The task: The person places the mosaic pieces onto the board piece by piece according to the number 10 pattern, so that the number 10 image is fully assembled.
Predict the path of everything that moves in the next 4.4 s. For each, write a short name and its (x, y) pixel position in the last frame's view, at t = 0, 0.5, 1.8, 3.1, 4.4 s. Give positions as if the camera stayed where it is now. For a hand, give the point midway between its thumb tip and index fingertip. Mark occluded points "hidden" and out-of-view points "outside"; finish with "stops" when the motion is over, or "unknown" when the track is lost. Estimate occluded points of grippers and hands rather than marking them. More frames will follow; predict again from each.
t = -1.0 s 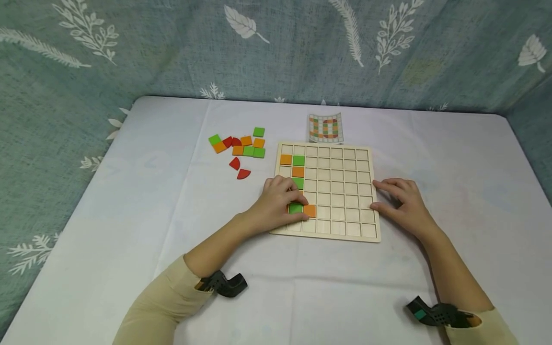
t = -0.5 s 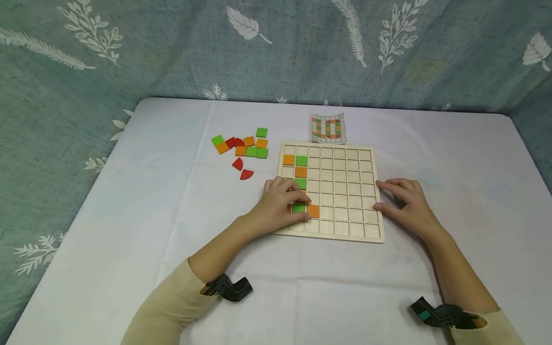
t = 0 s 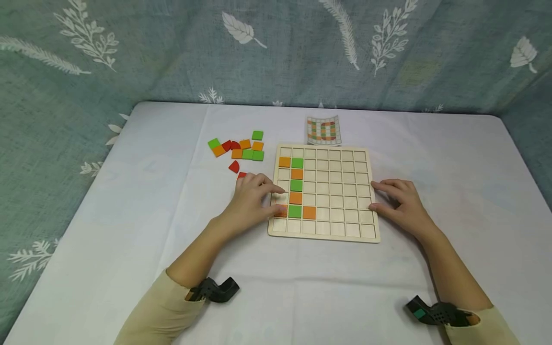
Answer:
red quarter-circle tile: (241, 175) (241, 175) (248, 187) (253, 194) (311, 207)
left hand: (275, 202) (245, 181) (241, 186) (248, 196) (306, 210)

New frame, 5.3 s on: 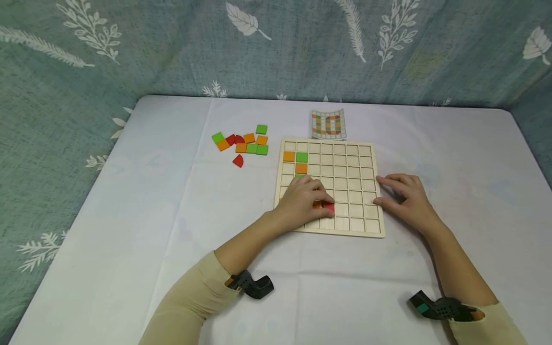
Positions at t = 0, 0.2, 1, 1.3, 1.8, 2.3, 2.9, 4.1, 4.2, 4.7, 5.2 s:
orange square tile: (241, 148) (241, 148) (241, 148) (241, 148) (241, 148) (242, 147) (244, 149) (256, 155) (259, 156) (287, 165) (311, 184)
left hand: (324, 210) (323, 208) (291, 190) (275, 181) (248, 164) (235, 147) (235, 148) (244, 157) (248, 158) (274, 167) (299, 185)

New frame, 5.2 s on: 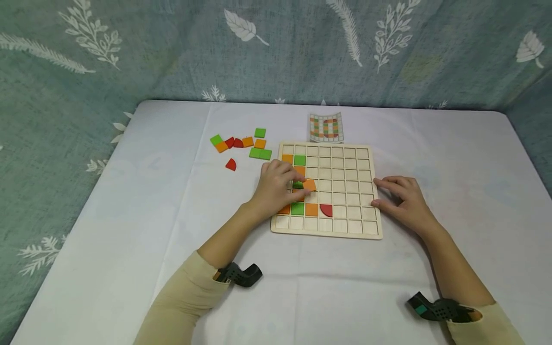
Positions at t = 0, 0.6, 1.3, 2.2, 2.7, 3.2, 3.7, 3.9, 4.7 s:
orange square tile: (309, 186) (336, 207) (340, 211) stops
red quarter-circle tile: (231, 165) (231, 165) (231, 165) (231, 165) (231, 164) (232, 164) (243, 170) (248, 174) (264, 186)
left hand: (297, 187) (322, 208) (323, 211) (287, 184) (250, 167) (224, 165) (234, 169) (239, 173) (252, 190)

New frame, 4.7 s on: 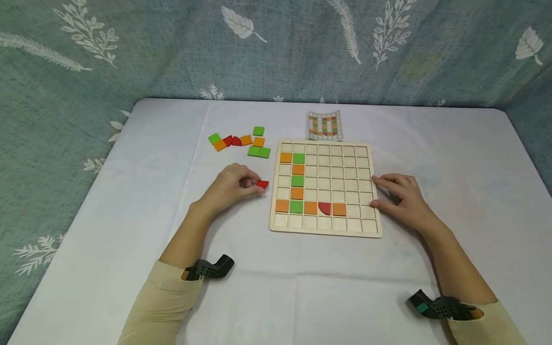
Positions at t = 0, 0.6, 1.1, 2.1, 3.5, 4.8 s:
red quarter-circle tile: (262, 184) (281, 192) (312, 207) (354, 208) stops
left hand: (251, 188) (268, 198) (301, 211) (343, 214) (327, 202) (248, 151)

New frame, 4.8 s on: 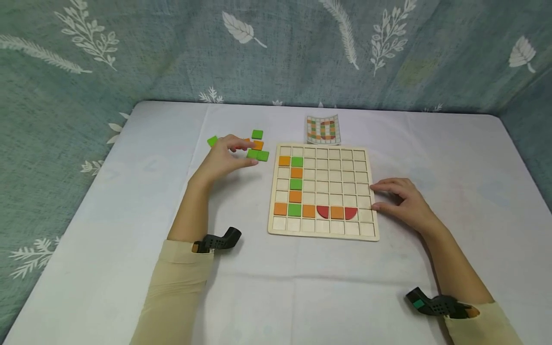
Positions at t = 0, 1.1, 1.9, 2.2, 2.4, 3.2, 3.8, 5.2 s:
green square tile: (253, 154) (249, 159) (271, 167) (286, 174) (297, 182) (323, 197) stops
left hand: (247, 154) (243, 160) (265, 169) (280, 177) (290, 183) (316, 199) (317, 200) (262, 161)

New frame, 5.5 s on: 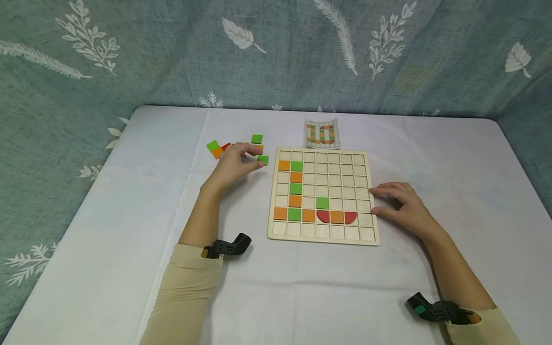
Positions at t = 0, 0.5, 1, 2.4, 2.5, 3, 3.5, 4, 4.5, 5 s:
green square tile: (263, 159) (263, 161) (266, 167) (317, 194) (324, 200) (344, 209) (351, 206) stops
left hand: (254, 159) (253, 162) (255, 169) (306, 197) (313, 202) (334, 211) (341, 207) (340, 206) (338, 199) (314, 188)

